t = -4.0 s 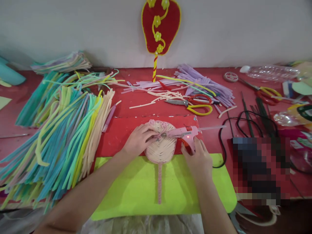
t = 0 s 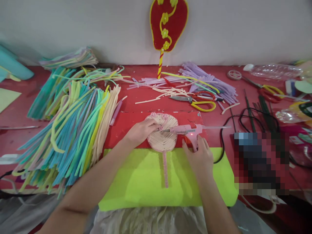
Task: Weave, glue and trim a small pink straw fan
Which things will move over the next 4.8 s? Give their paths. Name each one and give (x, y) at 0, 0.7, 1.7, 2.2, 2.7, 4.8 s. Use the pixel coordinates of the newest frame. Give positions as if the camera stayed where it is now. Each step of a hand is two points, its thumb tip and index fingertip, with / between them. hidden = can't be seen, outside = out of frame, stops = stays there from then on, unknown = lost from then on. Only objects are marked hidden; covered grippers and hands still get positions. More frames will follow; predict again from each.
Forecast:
pink hot glue gun: (190, 132) (189, 139) (178, 151) (173, 151) (174, 150) (176, 150)
right hand: (184, 142)/(194, 135) (179, 146)/(191, 144) (179, 151)/(178, 148) (175, 150)/(174, 146) (174, 150)/(175, 150) (177, 150)/(179, 156)

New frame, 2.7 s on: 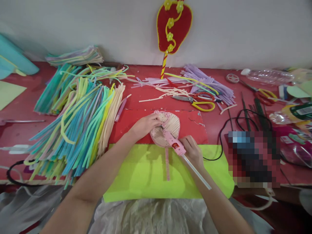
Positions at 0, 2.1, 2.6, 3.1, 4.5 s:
pink hot glue gun: (176, 145) (178, 146) (181, 145) hidden (196, 115)
left hand: (162, 125)/(165, 126) (161, 125)/(164, 127) (159, 124)/(166, 127) (164, 137)/(165, 126) (166, 142)/(164, 127)
right hand: (176, 145)/(177, 145) (179, 145)/(180, 151) (179, 145)/(178, 147) unknown

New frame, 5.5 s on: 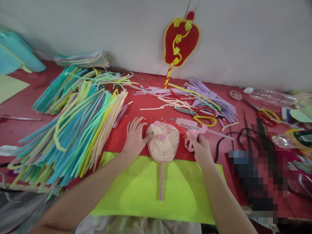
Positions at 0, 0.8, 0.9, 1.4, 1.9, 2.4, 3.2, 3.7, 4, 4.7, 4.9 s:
small pink woven fan: (163, 142) (163, 142) (163, 142) (163, 142) (162, 143) (164, 141) (165, 135) (166, 136) stops
pink hot glue gun: (194, 128) (207, 128) (208, 128) (210, 129) (212, 132) stops
left hand: (151, 133)/(148, 125) (153, 135)/(148, 127) (153, 135)/(148, 128) (152, 134)/(148, 128) (148, 132)/(146, 129) (156, 132)/(152, 127) (158, 133)/(158, 126) (161, 137)/(157, 126) (162, 136)/(156, 122) (162, 134)/(156, 125) (164, 136)/(157, 125)

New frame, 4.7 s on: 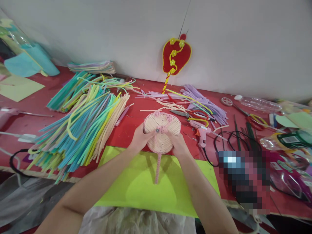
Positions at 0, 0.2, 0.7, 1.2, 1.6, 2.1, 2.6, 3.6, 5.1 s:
small pink woven fan: (161, 133) (163, 134) (165, 132) (169, 129) (169, 128) (170, 129) (169, 129) (160, 127) (158, 127)
left hand: (158, 131)/(153, 123) (159, 132)/(154, 123) (161, 134)/(158, 127) (161, 134)/(153, 120) (161, 137)/(158, 132) (164, 138)/(161, 133) (164, 141)/(163, 131) (158, 130)/(154, 123) (152, 126)/(152, 122)
right hand: (163, 131)/(163, 127) (163, 131)/(163, 128) (166, 129)/(168, 125) (169, 128)/(171, 124) (169, 127)/(170, 124) (171, 127)/(172, 123) (171, 127)/(171, 123) (170, 129)/(167, 126) (166, 130)/(164, 126)

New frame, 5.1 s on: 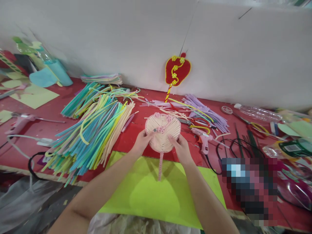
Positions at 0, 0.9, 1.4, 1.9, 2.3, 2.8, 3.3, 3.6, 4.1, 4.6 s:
left hand: (157, 132)/(156, 129) (157, 133)/(156, 130) (157, 134)/(156, 132) (156, 132)/(154, 129) (158, 134)/(156, 131) (159, 136)/(157, 132) (159, 136)/(157, 132) (159, 137)/(157, 132) (163, 139)/(160, 131) (161, 137)/(158, 130)
right hand: (169, 136)/(168, 133) (162, 143)/(159, 141) (166, 144)/(159, 140) (165, 143)/(163, 140) (166, 143)/(164, 142) (166, 142)/(164, 142) (167, 143)/(164, 142) (167, 142)/(165, 142) (167, 141)/(165, 141) (167, 141)/(163, 139)

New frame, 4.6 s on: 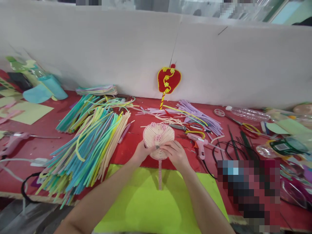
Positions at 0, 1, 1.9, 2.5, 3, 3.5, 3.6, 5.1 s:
left hand: (158, 147)/(154, 140) (158, 145)/(155, 140) (157, 147)/(154, 141) (155, 147)/(152, 138) (156, 148)/(152, 139) (156, 148)/(153, 139) (155, 146)/(152, 138) (150, 141)/(159, 144)
right hand: (163, 150)/(160, 148) (162, 148)/(159, 148) (162, 152)/(159, 151) (179, 152)/(172, 149) unknown

